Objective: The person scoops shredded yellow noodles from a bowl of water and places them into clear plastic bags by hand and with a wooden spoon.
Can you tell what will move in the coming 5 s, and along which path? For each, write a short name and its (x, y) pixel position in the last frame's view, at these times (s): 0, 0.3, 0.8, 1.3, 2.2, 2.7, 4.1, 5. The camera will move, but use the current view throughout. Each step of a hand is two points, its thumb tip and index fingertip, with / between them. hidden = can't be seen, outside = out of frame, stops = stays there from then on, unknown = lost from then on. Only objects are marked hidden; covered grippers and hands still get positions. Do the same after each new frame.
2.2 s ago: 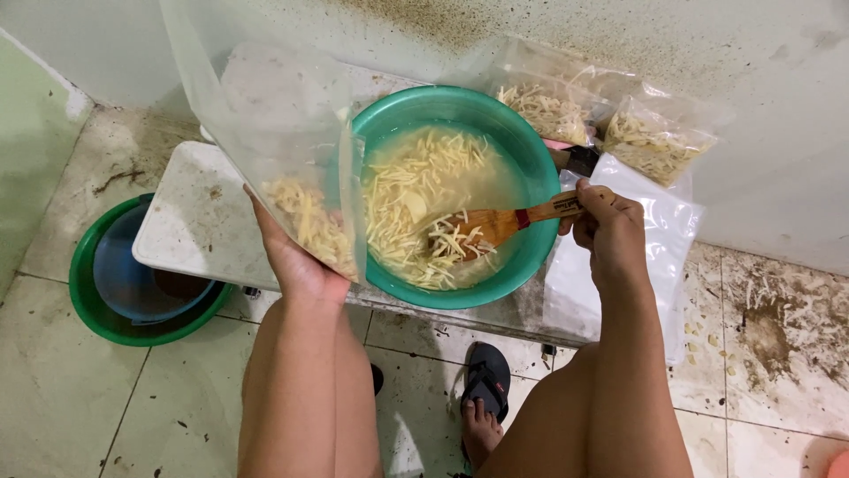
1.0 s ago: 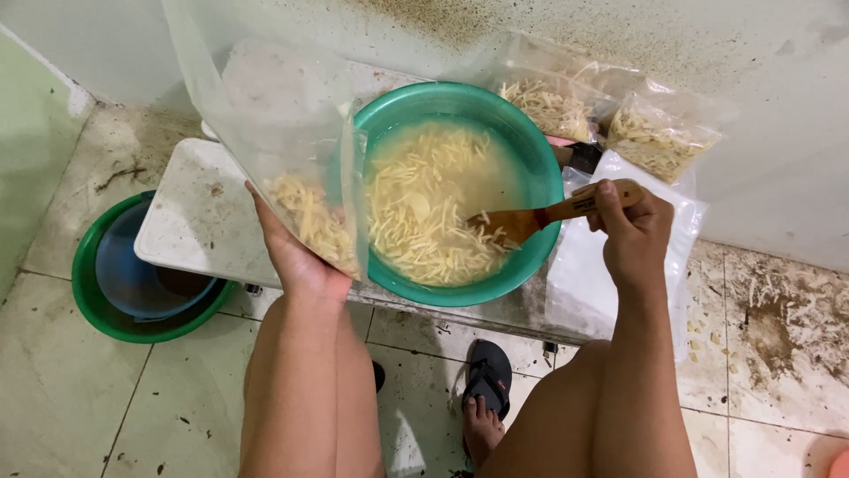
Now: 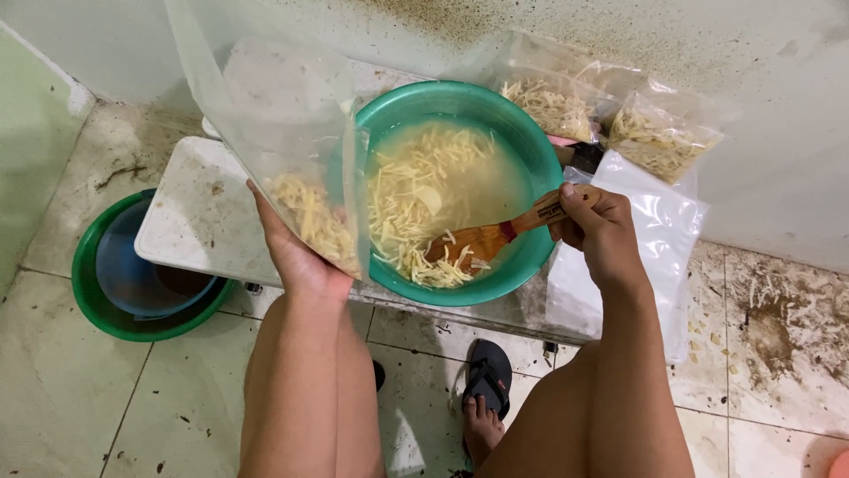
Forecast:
wooden spoon with red band: (509, 230) (520, 224) (541, 218) (513, 231) (515, 224) (509, 231) (500, 238) (524, 211)
clear plastic bag of noodles: (293, 154) (294, 154) (296, 156) (294, 155) (295, 156) (300, 159) (308, 160) (347, 159)
left hand: (246, 167)/(296, 148) (246, 166)/(297, 147) (245, 158)/(298, 147) (240, 164)/(299, 150) (244, 164)/(296, 151) (243, 167)/(291, 145) (246, 181)/(284, 165) (243, 170)/(269, 150)
right hand: (563, 183)/(546, 215) (577, 180)/(556, 204) (606, 178)/(578, 195) (569, 184)/(551, 217) (579, 179)/(551, 203) (573, 188)/(545, 208) (569, 193)/(535, 208) (596, 165)/(569, 185)

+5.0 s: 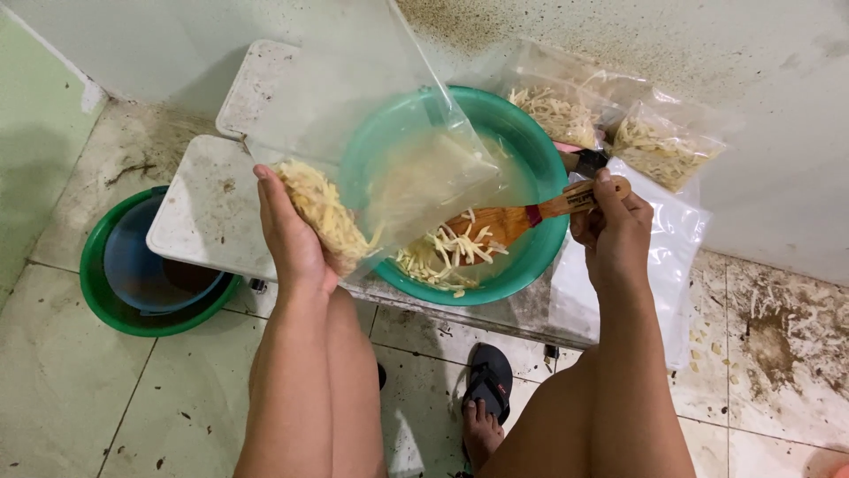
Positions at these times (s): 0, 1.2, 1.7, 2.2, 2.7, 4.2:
wooden spoon with red band: (531, 215) (699, 160) (515, 206) (502, 212) (477, 218) (465, 215)
clear plastic bag of noodles: (361, 159) (400, 175) (313, 157) (313, 172) (317, 168) (302, 170)
left hand: (263, 167)/(285, 149) (275, 175)/(299, 158) (190, 174)/(237, 162) (182, 198)/(230, 177) (198, 185)/(247, 171) (181, 184)/(214, 185)
right hand: (602, 172)/(575, 190) (832, 154)/(806, 158) (585, 156)/(564, 184) (554, 158)/(527, 189) (534, 165)/(507, 198) (500, 215)/(493, 229)

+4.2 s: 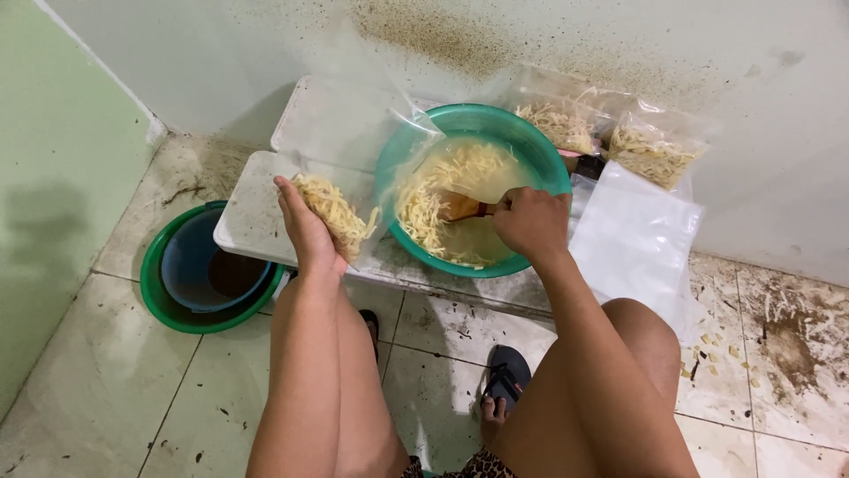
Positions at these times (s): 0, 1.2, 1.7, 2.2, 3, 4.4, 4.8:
wooden spoon with red band: (482, 208) (542, 215) (514, 224) (509, 222) (495, 212) (477, 220) (495, 212)
clear plastic bag of noodles: (354, 162) (363, 163) (358, 161) (354, 162) (359, 164) (371, 167) (370, 166)
left hand: (275, 164)/(283, 178) (299, 168)/(318, 174) (296, 167)/(313, 171) (290, 169)/(309, 174) (294, 169)/(312, 173) (298, 170)/(314, 172) (291, 169)/(303, 169)
right hand: (511, 207)/(506, 220) (570, 212)/(572, 214) (544, 211)/(536, 219) (538, 206)/(536, 222) (522, 204)/(516, 208) (501, 204)/(499, 216) (520, 204)/(511, 212)

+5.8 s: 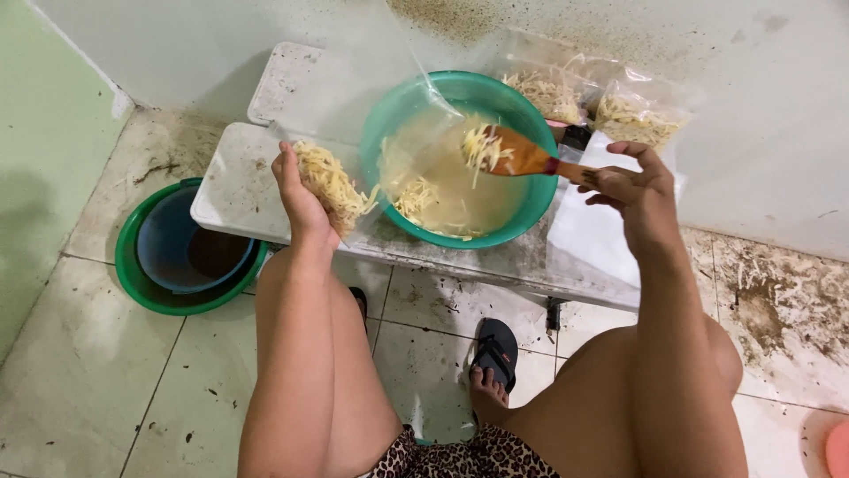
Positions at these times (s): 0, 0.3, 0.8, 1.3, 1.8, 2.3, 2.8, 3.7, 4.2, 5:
wooden spoon with red band: (550, 166) (519, 184) (481, 184) (475, 176) (526, 159) (611, 132) (547, 135) (311, 87) (294, 77) (319, 98)
clear plastic bag of noodles: (358, 135) (368, 135) (362, 136) (358, 137) (362, 138) (399, 160) (410, 162) (361, 147) (353, 150) (371, 141)
left hand: (282, 141)/(297, 144) (291, 141)/(302, 146) (287, 144)/(295, 146) (283, 141)/(285, 145) (290, 141)/(294, 147) (319, 149)/(324, 158) (331, 151)/(338, 152) (289, 182)/(331, 150) (281, 177)/(298, 172) (306, 173)/(335, 151)
right hand: (604, 177)/(613, 148) (575, 185)/(582, 163) (529, 159)/(535, 144) (523, 143)/(524, 132) (584, 143)/(583, 137) (674, 136)/(671, 130) (614, 127)/(612, 121) (357, 58)/(373, 45) (303, 32)/(303, 55) (344, 75)/(367, 96)

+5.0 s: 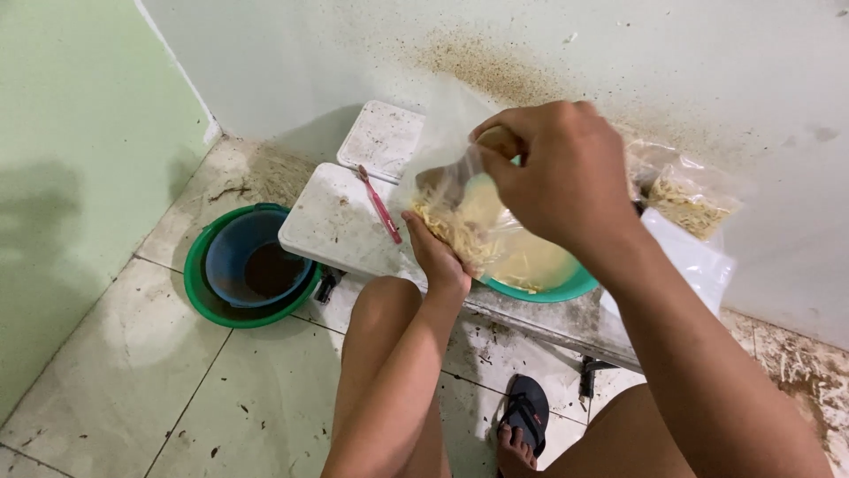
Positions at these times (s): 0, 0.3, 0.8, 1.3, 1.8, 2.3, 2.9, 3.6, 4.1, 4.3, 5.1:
wooden spoon with red band: (466, 165) (474, 163) (517, 155) (540, 152) (543, 153) (696, 153) (573, 223) (615, 215) (591, 212) (581, 205) (561, 249)
clear plastic bag of noodles: (460, 195) (463, 194) (482, 195) (496, 197) (493, 196) (461, 184) (449, 183) (436, 182) (461, 180) (463, 180) (420, 176)
left hand: (405, 216)/(422, 200) (402, 213)/(405, 202) (406, 208)/(404, 203) (412, 209)/(401, 209) (408, 207)/(397, 210) (388, 198)/(372, 202) (391, 190)/(402, 188) (369, 190)/(388, 194) (394, 182)/(390, 183) (391, 190)/(384, 188) (381, 181)/(415, 175)
right hand: (487, 149)/(509, 169) (492, 149)/(484, 138) (565, 122)/(561, 120) (587, 113)/(589, 117) (592, 113)/(593, 119) (786, 150)/(771, 145) (613, 212)/(617, 207) (666, 212)/(665, 205) (623, 227)/(606, 215) (612, 229)/(600, 209) (577, 247)/(581, 250)

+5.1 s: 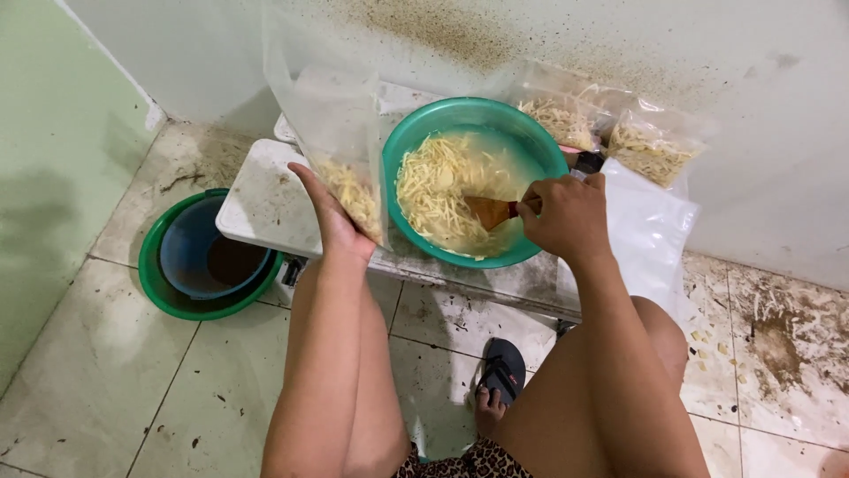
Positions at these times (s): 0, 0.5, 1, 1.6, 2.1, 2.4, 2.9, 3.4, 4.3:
wooden spoon with red band: (511, 210) (549, 189) (521, 209) (516, 201) (515, 199) (505, 207) (505, 200) (508, 196) (507, 204)
clear plastic bag of noodles: (336, 143) (358, 150) (339, 148) (345, 147) (341, 149) (343, 150) (343, 152) (348, 152) (378, 165)
left hand: (278, 153)/(338, 143) (294, 143)/(340, 144) (284, 148)/(338, 142) (286, 147)/(341, 145) (274, 148)/(329, 151) (280, 143)/(333, 145) (276, 146)/(333, 151) (286, 153)/(338, 156) (322, 156)/(365, 173)
right hand: (526, 205)/(531, 209) (587, 161)/(590, 163) (552, 174)/(555, 180) (555, 171)/(554, 177) (553, 168)/(553, 173) (536, 173)/(538, 181) (544, 172)/(539, 182) (545, 171)/(544, 179) (536, 173)/(535, 176)

